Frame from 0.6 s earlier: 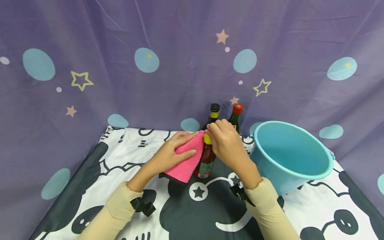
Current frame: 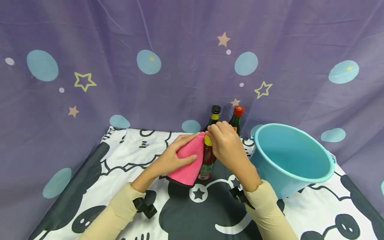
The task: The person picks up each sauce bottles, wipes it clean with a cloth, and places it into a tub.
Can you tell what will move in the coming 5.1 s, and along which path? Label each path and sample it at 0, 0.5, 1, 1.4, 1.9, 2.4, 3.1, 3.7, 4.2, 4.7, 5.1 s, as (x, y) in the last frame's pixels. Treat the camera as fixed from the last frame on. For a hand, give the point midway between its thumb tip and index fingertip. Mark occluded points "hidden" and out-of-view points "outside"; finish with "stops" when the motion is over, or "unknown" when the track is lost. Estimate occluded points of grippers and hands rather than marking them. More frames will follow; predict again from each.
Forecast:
pink cloth with dark backing: (188, 162) (186, 162) (184, 163) (182, 165) (181, 166) (180, 169) (177, 175) (177, 157) (189, 161) stops
left hand: (195, 145) (194, 145) (193, 148) (190, 150) (190, 152) (189, 156) (186, 163) (184, 141) (195, 142) stops

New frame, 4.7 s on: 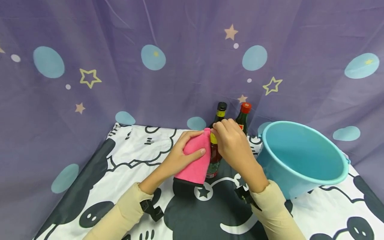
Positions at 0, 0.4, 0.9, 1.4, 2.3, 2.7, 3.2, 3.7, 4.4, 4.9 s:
pink cloth with dark backing: (195, 159) (193, 160) (191, 159) (189, 160) (185, 162) (183, 167) (182, 171) (181, 173) (178, 159) (187, 157)
left hand: (200, 141) (199, 142) (198, 143) (197, 145) (194, 150) (193, 155) (193, 159) (191, 162) (188, 145) (195, 140)

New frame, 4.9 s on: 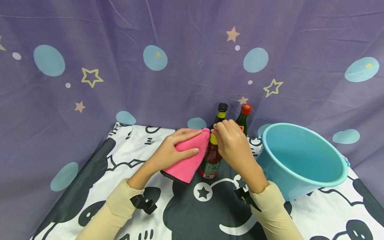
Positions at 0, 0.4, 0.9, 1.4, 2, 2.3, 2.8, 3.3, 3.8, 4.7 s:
pink cloth with dark backing: (187, 157) (190, 159) (189, 161) (187, 162) (185, 163) (184, 163) (185, 164) (184, 164) (184, 165) (183, 172)
left hand: (196, 141) (198, 144) (198, 147) (196, 149) (194, 150) (194, 151) (194, 151) (193, 152) (193, 153) (193, 159)

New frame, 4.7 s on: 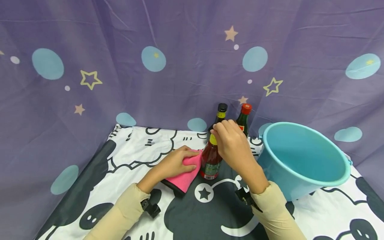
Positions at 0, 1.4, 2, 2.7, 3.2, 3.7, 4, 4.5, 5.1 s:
pink cloth with dark backing: (184, 173) (186, 155) (190, 161) (185, 166) (182, 170) (182, 173) (182, 177) (179, 176) (179, 175)
left hand: (194, 160) (193, 137) (198, 145) (194, 151) (192, 157) (192, 161) (192, 166) stops
right hand: (209, 130) (209, 131) (209, 131) (208, 132) (208, 132) (208, 132) (208, 132) (209, 133) (206, 142)

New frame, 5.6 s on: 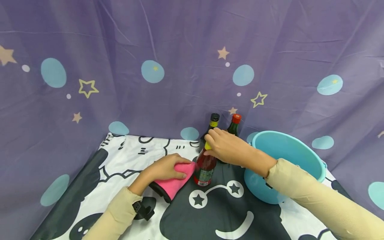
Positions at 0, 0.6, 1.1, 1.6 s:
red sauce bottle with yellow cap: (206, 165) (212, 168) (222, 153) (250, 127)
right hand: (203, 150) (211, 157) (227, 141) (257, 109)

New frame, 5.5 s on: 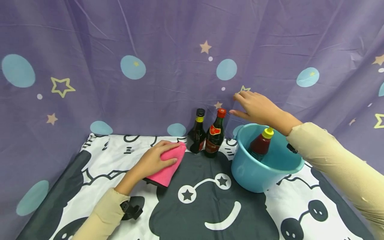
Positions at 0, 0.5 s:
right hand: (228, 108) (214, 113)

